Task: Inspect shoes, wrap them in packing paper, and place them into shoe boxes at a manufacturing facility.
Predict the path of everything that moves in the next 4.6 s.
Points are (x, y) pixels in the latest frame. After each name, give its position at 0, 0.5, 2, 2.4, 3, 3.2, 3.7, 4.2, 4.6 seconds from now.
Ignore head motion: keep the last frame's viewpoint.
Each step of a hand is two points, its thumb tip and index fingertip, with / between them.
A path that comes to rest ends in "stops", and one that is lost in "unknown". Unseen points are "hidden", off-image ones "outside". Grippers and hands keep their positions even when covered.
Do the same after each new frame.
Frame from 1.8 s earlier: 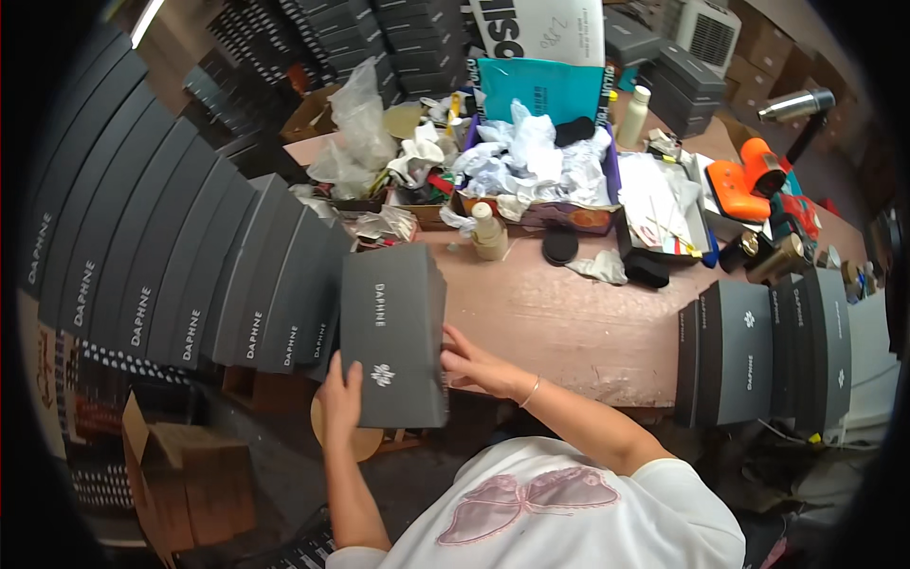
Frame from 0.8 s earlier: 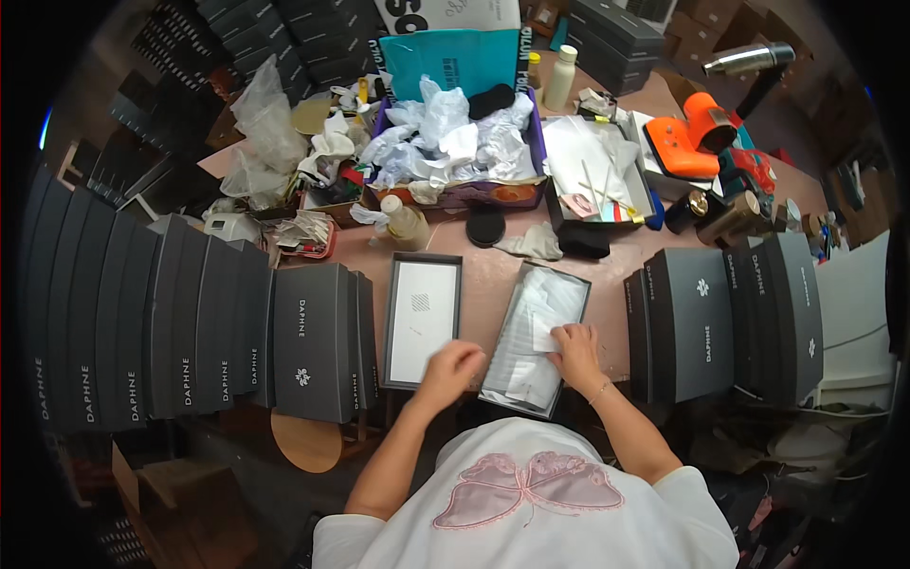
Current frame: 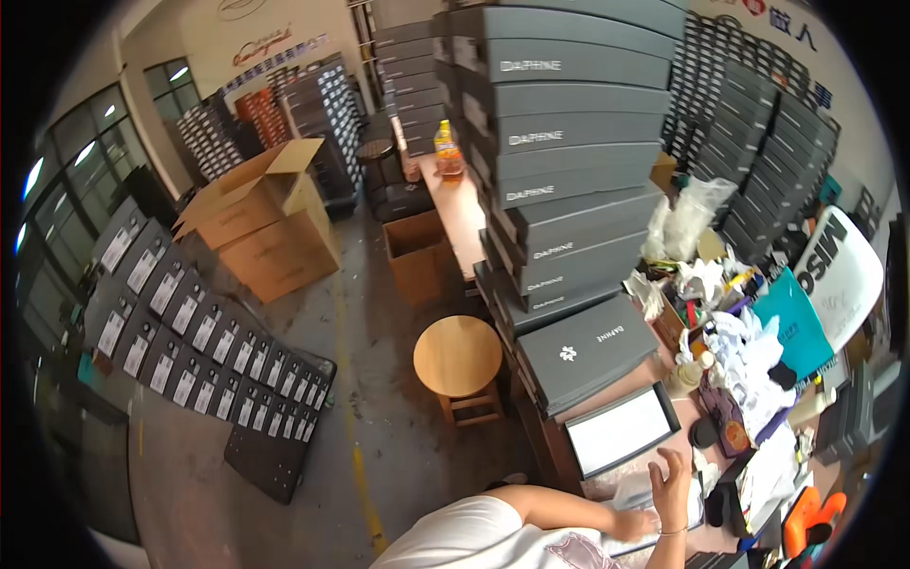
black pointed slingback shoe: hidden hidden (651, 494) (700, 495) (667, 500) (675, 472) (688, 522) (639, 476) (627, 482)
white tissue shoe wrap: hidden (638, 514) (658, 494) (707, 493) (682, 497) (666, 464) (708, 421) (696, 417) (696, 417)
translucent ribbed packing paper: (654, 495) (663, 473) (677, 466) (686, 455) (725, 472) stops
crumpled white paper stuffing: hidden hidden hidden hidden hidden hidden (701, 498) (654, 463) (651, 483)
left hand: (641, 537)/(646, 531) (633, 480)/(619, 485) (576, 521)/(591, 507) (623, 512)/(635, 501) (655, 435)/(658, 452) (660, 409)/(673, 429) (673, 426)/(681, 405) (640, 478)/(638, 490) (616, 491)/(623, 490)
right hand: (656, 466)/(662, 453) (622, 538)/(656, 528) (634, 515)/(636, 514) (699, 516)/(703, 502) (637, 484)/(656, 465) (676, 529)/(701, 519) (659, 551)/(680, 556) (661, 500)/(670, 492) (646, 496)/(654, 491)

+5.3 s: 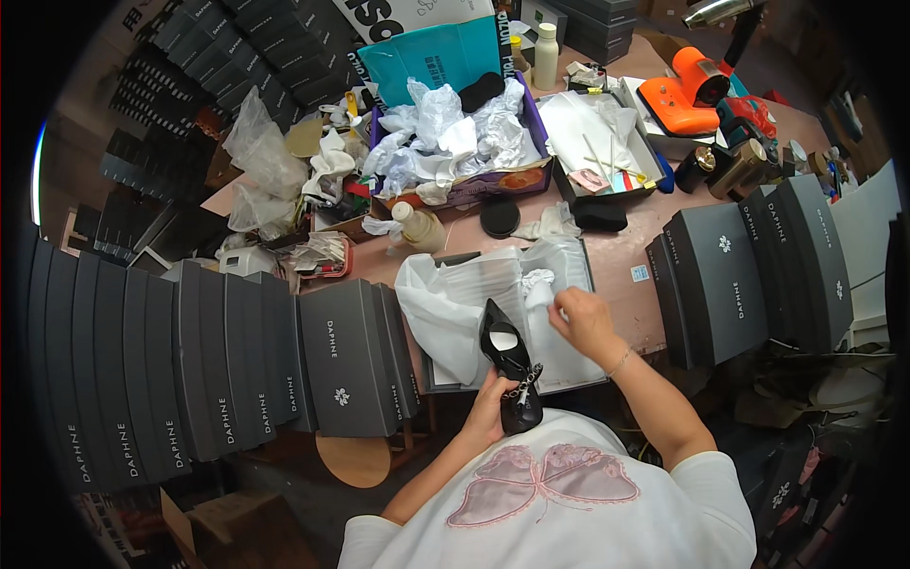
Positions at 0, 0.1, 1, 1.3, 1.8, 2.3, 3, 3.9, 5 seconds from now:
black pointed slingback shoe: (509, 363) (512, 366) (498, 351) (494, 369) (488, 367) (499, 367) (503, 361) (499, 361) (495, 363)
white toe insert card: (503, 340) (508, 343) (526, 306) (526, 306) (526, 306) (517, 304) (500, 350) (496, 340) (489, 339)
left hand: (516, 383)/(517, 360) (517, 387)/(519, 364) (510, 382)/(491, 347) (451, 299)/(462, 295) (462, 306)/(465, 290) (513, 373)/(498, 347) (508, 391)/(493, 362) (504, 393)/(487, 363) (499, 391)/(490, 361)
right hand: (549, 317)/(557, 309) (530, 328)/(534, 317) (468, 325)/(484, 332) (449, 354)/(473, 349) (451, 381)/(471, 350) (522, 310)/(513, 293) (529, 364)/(518, 357) (541, 300)/(541, 280) (531, 302)/(530, 271)

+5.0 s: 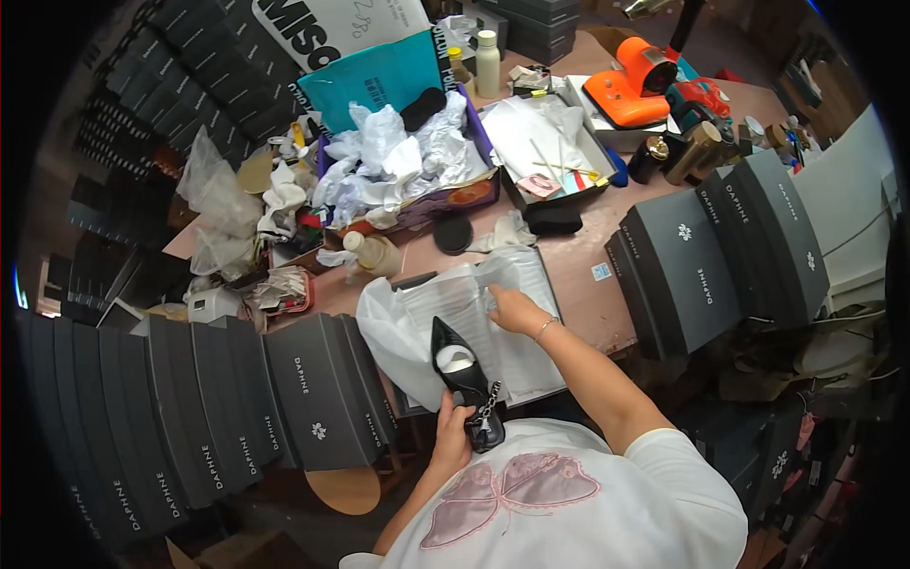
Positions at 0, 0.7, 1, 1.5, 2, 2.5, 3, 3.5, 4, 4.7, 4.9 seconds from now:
black pointed slingback shoe: (465, 381) (476, 369) (480, 366) (483, 369) (448, 345) (416, 344) stops
black pointed slingback shoe: hidden hidden hidden hidden hidden hidden (533, 320) (530, 301) (539, 410) (503, 342) (506, 356)
white tissue shoe wrap: hidden hidden hidden hidden hidden (524, 298) (529, 321) (526, 333) (516, 424) (519, 317) (519, 317)
translucent ribbed packing paper: (488, 329) (488, 329) (488, 329) (488, 329) (498, 328) (532, 320) (517, 322) stops
crumpled white paper stuffing: (493, 300) (469, 349) (475, 348) (471, 342) (439, 320) hidden hidden hidden hidden hidden hidden
crumpled white paper stuffing: hidden hidden hidden hidden hidden hidden hidden hidden hidden (493, 321) (510, 345)
left hand: (472, 409)/(460, 380) (485, 404)/(470, 371) (488, 399)/(472, 364) (493, 399)/(475, 366) (430, 363)/(441, 349) (572, 357)/(557, 320) (524, 370)/(503, 351) (513, 358)/(520, 345) (490, 437)/(497, 398) (486, 343)/(512, 339) (508, 376)/(502, 347)
right hand: (495, 315)/(490, 284) (482, 374)/(477, 357) (493, 375)/(487, 361) (481, 341)/(466, 318) (500, 331)/(505, 281) (632, 283)/(620, 279) (527, 303)/(518, 269) (554, 386)/(543, 377) (587, 416)/(558, 378) (561, 365)/(543, 352) (539, 348)/(532, 330)

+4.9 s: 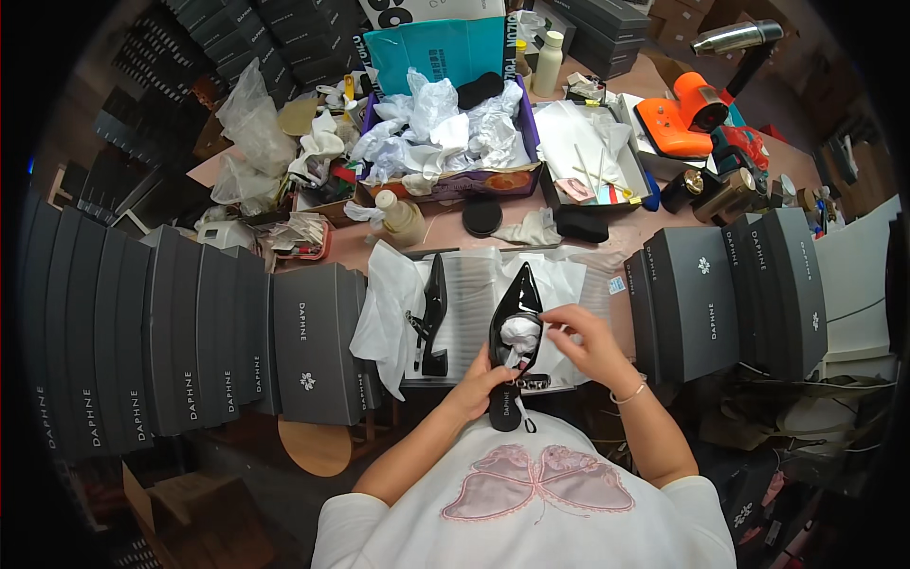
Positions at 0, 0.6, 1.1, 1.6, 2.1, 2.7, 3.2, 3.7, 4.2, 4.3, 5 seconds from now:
black pointed slingback shoe: (513, 344) (494, 351) (487, 349) (485, 351) (482, 345) (458, 377) (466, 381) (444, 370) (462, 359) (459, 364) (478, 345)
crumpled white paper stuffing: (520, 334) (507, 311) (511, 293) stops
white toe insert card: hidden (489, 327) (483, 326) (491, 321) (512, 321) (512, 321) (512, 321) (489, 324) (459, 335) (452, 341) (478, 323)
left hand: (512, 364)/(511, 334) (503, 376)/(491, 345) (497, 378)/(482, 345) (494, 381)/(477, 344) (495, 378)/(476, 345) (424, 312)/(436, 312) (438, 319)/(450, 312) (454, 369)/(447, 355) (467, 379)/(462, 349) (459, 376)/(455, 352) (482, 361)/(471, 327)
right hand: (550, 343)/(547, 323) (497, 320)/(506, 317) (497, 342)/(497, 328) (492, 340)/(489, 334) (487, 343)/(490, 326) (414, 368)/(442, 352) (436, 406)/(451, 369) (494, 338)/(498, 321) (470, 354)/(473, 348) (472, 349)/(472, 339) (493, 342)/(487, 325)

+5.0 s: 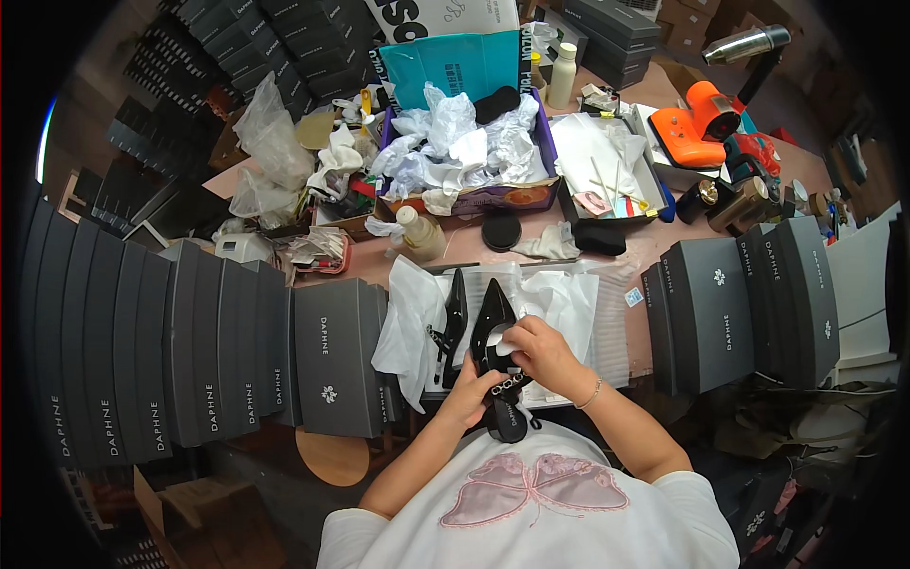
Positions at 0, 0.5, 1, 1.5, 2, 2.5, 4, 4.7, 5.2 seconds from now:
black pointed slingback shoe: (499, 358) (501, 375) (486, 378) (504, 364) (516, 360) (506, 357) (559, 341) (497, 316) (519, 316)
crumpled white paper stuffing: (532, 307) (533, 308) (534, 308) (523, 357) (524, 347) (561, 325) (564, 323) (534, 303) (510, 288)
white toe insert card: (502, 340) (491, 347) (482, 353) (503, 344) (505, 343) (508, 342) hidden hidden hidden
left hand: (504, 374)/(493, 341) (498, 380)/(499, 358) (486, 389)/(482, 369) (510, 379)/(500, 350) (522, 380)/(512, 344) (509, 378)/(503, 345) (561, 370)/(557, 337) (494, 324)/(517, 333) (504, 332)/(496, 312)
right hand: (514, 355)/(508, 339) (495, 341)/(471, 302) (528, 329)/(529, 294) (526, 363)/(529, 337) (530, 365)/(531, 338) (547, 338)/(545, 325) (569, 325)/(572, 272) (534, 417)/(532, 357) (524, 416)/(550, 333)

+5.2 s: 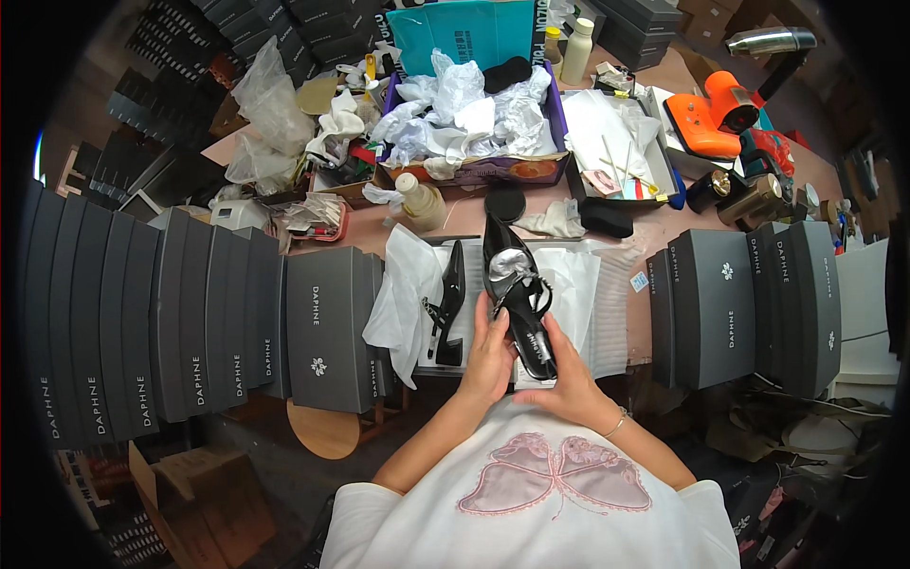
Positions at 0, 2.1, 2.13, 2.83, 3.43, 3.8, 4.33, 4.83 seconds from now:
black pointed slingback shoe: (448, 302) (528, 342) (531, 342) (535, 338) (523, 309) (526, 318) (543, 307) (538, 332)
black pointed slingback shoe: (518, 296) (558, 307) stops
left hand: (501, 311)/(493, 290) (506, 358)/(515, 359) (508, 361)/(516, 361) (505, 370)/(514, 356) (505, 343)/(499, 322) (504, 346)/(504, 324) (510, 337)/(508, 309) (515, 300)/(526, 303)
right hand: (517, 401)/(549, 316) (522, 346)/(515, 340) (523, 346)/(516, 339) (542, 343)/(521, 343) (525, 384)/(538, 368) (528, 369)/(538, 368) (555, 349)/(559, 311) (564, 347)/(537, 342)

